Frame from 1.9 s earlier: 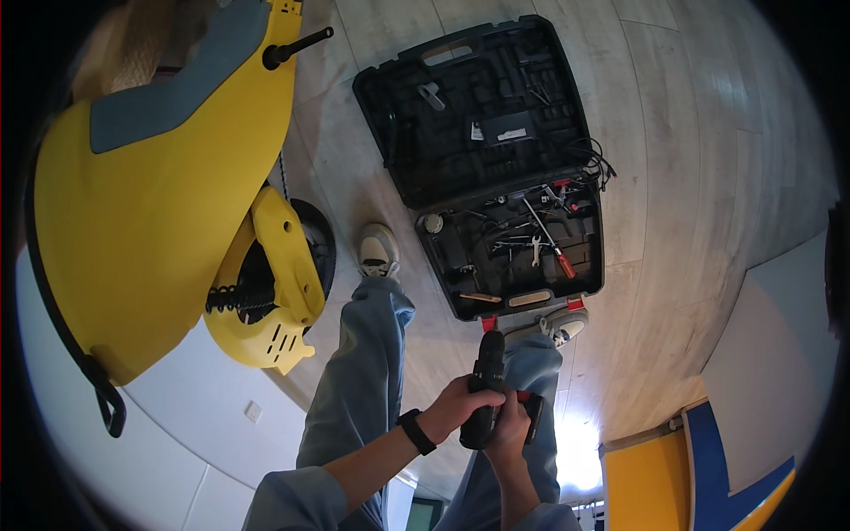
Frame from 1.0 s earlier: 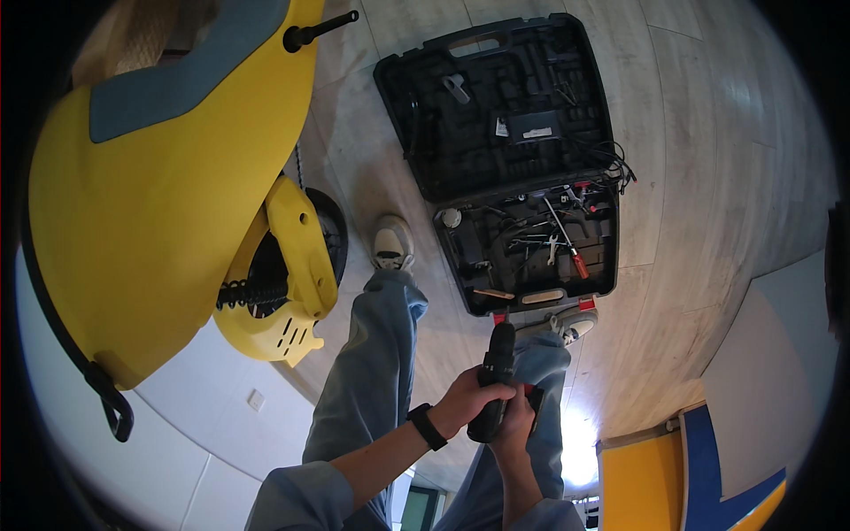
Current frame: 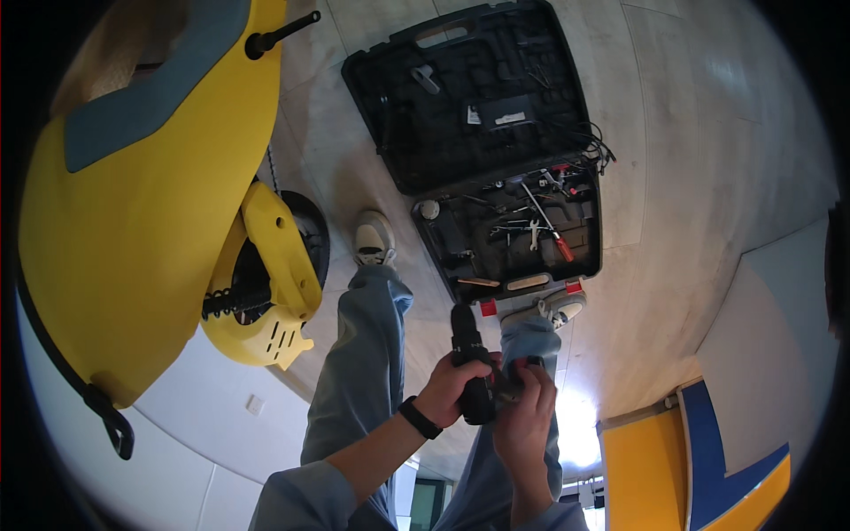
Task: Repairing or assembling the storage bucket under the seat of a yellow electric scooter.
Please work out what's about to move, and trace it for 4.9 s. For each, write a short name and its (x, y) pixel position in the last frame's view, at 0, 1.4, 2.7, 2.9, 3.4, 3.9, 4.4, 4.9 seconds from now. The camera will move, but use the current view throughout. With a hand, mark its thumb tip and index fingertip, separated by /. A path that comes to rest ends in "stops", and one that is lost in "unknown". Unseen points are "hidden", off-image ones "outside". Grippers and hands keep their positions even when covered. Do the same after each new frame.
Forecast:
black and red cordless drill: (474, 369) (422, 344) (429, 348) (432, 346) (421, 343) (412, 338) (426, 345) (419, 342)
small gray plastic bracket: (425, 78) hidden (434, 153) hidden hidden hidden (446, 143) (446, 143)
black box with white strip label: (506, 113) (506, 113) (506, 113) (506, 113) (506, 113) (506, 113) (513, 112) (513, 96)
left hand: (487, 370)/(495, 355) (439, 354)/(438, 331) (451, 357)/(439, 335) (452, 358)/(438, 333) (444, 357)/(433, 330) (430, 349)/(422, 324) (442, 355)/(432, 328) (441, 355)/(424, 325)
right hand: (505, 403)/(523, 372) (417, 99)/(427, 70) (439, 163)/(436, 145) (442, 160)/(438, 139) (414, 93)/(409, 79) (428, 136)/(432, 128) (508, 135)/(499, 136) (533, 111)/(520, 111)

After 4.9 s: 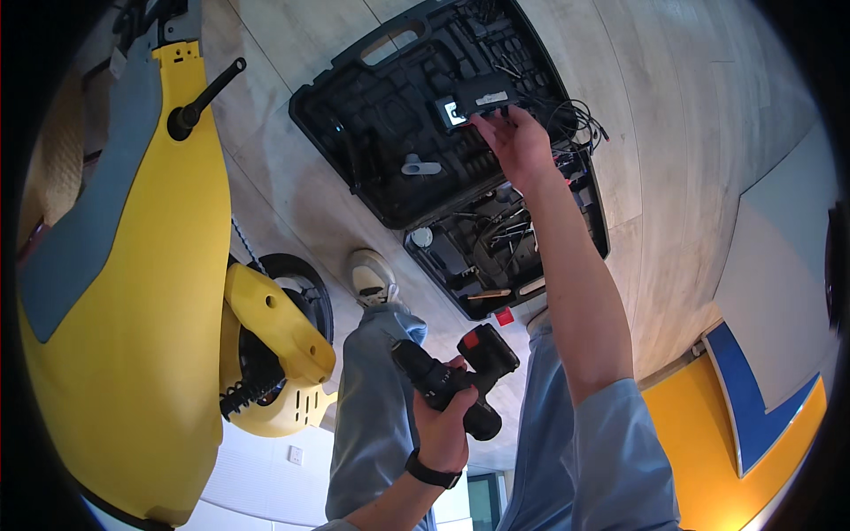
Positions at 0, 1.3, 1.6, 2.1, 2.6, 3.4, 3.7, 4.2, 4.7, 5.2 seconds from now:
black and red cordless drill: (448, 385) (456, 382) (463, 382) (483, 389) (477, 390) (483, 379) (491, 378) (462, 389) (472, 380) (477, 374)
black box with white strip label: (486, 97) (505, 119) stops
curved glossy black plastic piece: (349, 154) (349, 154) (349, 154) (349, 154) (349, 154) (349, 154) (349, 154) (349, 154) (349, 132) (380, 121)
left hand: (473, 393)/(449, 365) (471, 386)/(457, 362) (478, 388)/(465, 363) (504, 404)/(482, 365) (495, 400)/(475, 367) (506, 390)/(482, 360) (518, 391)/(494, 363) (495, 402)/(470, 370) (511, 397)/(481, 373) (511, 396)/(479, 369)
right hand: (510, 107)/(495, 110) (504, 235)/(504, 225) (505, 241)/(504, 231) (560, 278)/(561, 273) (518, 286)/(517, 285) (501, 274)/(503, 271) (461, 201)/(469, 187) (441, 151)/(455, 150) (362, 163)/(384, 149) (400, 151)/(412, 142)

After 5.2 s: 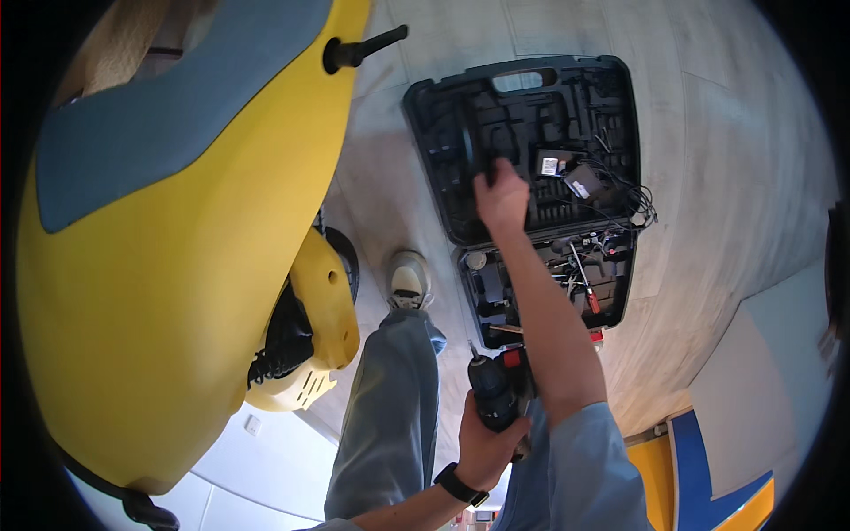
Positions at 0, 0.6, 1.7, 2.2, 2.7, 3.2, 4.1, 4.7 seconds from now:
black box with white strip label: (586, 183) (586, 183) (586, 183) (586, 183) (586, 183) (582, 197) (574, 220) (578, 180)
black module with QR sticker: (555, 165) (555, 165) (555, 165) (555, 165) (555, 165) (559, 178) (576, 221) (604, 177)
left hand: (526, 422)/(500, 393) (512, 416)/(490, 385) (521, 409)/(493, 372) (515, 407)/(495, 373) (525, 417)/(506, 385) (529, 413)/(508, 381) (524, 415)/(505, 383) (519, 416)/(502, 387)
right hand: (475, 176)/(486, 170) (509, 172)/(514, 167) (582, 115)/(581, 111) (605, 173)/(607, 177) (585, 143)/(593, 141) (553, 187)/(563, 162) (561, 236)/(562, 226) (613, 173)/(616, 162)

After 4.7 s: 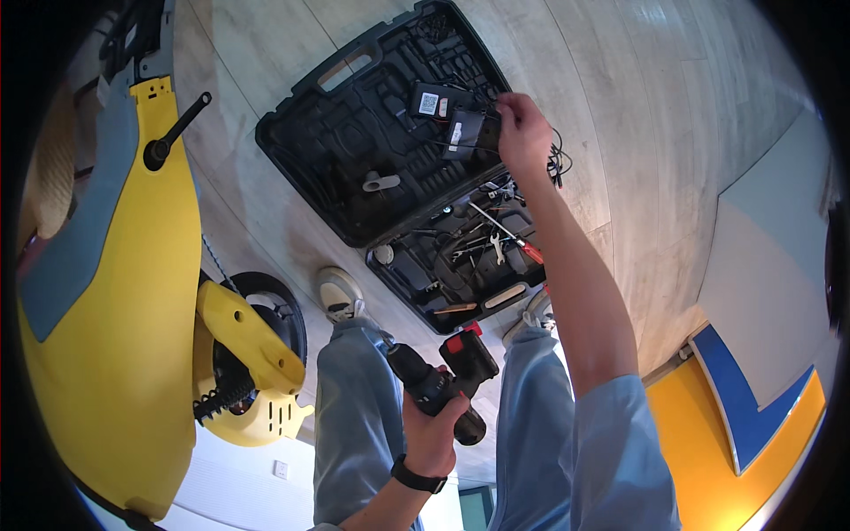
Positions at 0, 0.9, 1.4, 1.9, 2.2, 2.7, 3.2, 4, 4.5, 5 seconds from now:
black box with white strip label: (465, 134) (465, 147) (466, 152) (470, 155) (461, 156) (446, 162) (456, 149) (503, 175) (490, 187) (489, 185)
black module with QR sticker: (437, 104) (437, 104) (437, 104) (437, 104) (437, 104) (437, 104) (447, 121) (512, 132) (492, 151) (489, 152)
right hand: (500, 111)/(501, 99) (462, 168)/(480, 158) (469, 170)/(478, 167) (482, 164)/(489, 156) (472, 168)/(476, 158) (456, 171)/(460, 155) (460, 144)/(473, 100) (494, 163)/(535, 134) (491, 172)/(517, 145) (458, 96)/(463, 89)

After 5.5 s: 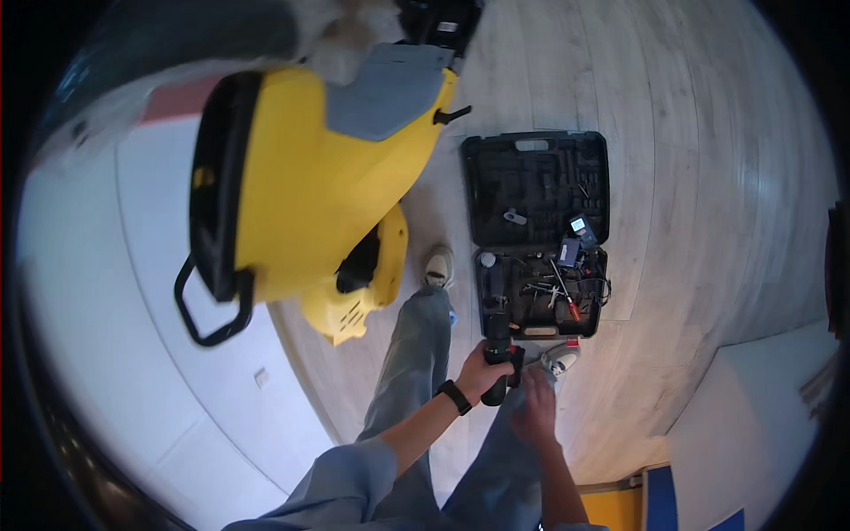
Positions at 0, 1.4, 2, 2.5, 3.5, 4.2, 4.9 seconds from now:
black and red cordless drill: (499, 358) (514, 412) (500, 411) (476, 411) (592, 442) (514, 378) (533, 377)
left hand: (514, 369)/(506, 349) (267, 331)/(247, 295) (265, 323)/(262, 304) (270, 322)/(262, 294) (253, 313)/(231, 265) (489, 218)/(491, 208) (537, 188)/(535, 182)
right hand: (520, 407)/(526, 372) (494, 433)/(512, 425) (477, 431)/(504, 429) (459, 421)/(483, 421) (593, 437)/(581, 432) (504, 380)/(499, 373) (517, 383)/(517, 384)

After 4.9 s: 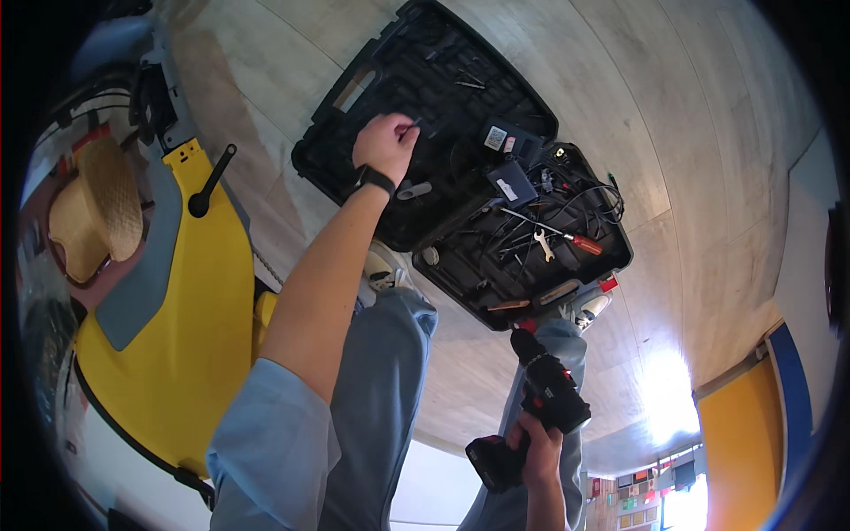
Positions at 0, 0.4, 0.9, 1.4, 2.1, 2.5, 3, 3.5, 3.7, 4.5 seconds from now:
black and red cordless drill: (545, 394) (547, 400) (551, 399) (575, 409) (590, 523) outside outside outside outside outside
small dark screw: hidden hidden (450, 79) outside hidden hidden hidden hidden hidden hidden
left hand: (415, 132)/(407, 126) (453, 79)/(446, 69) (448, 73)/(441, 74) unknown
right hand: (521, 415)/(524, 412) (520, 427)/(522, 421) (524, 425)/(525, 421) (552, 423)/(554, 415) (570, 528)/(583, 521) outside outside outside outside outside

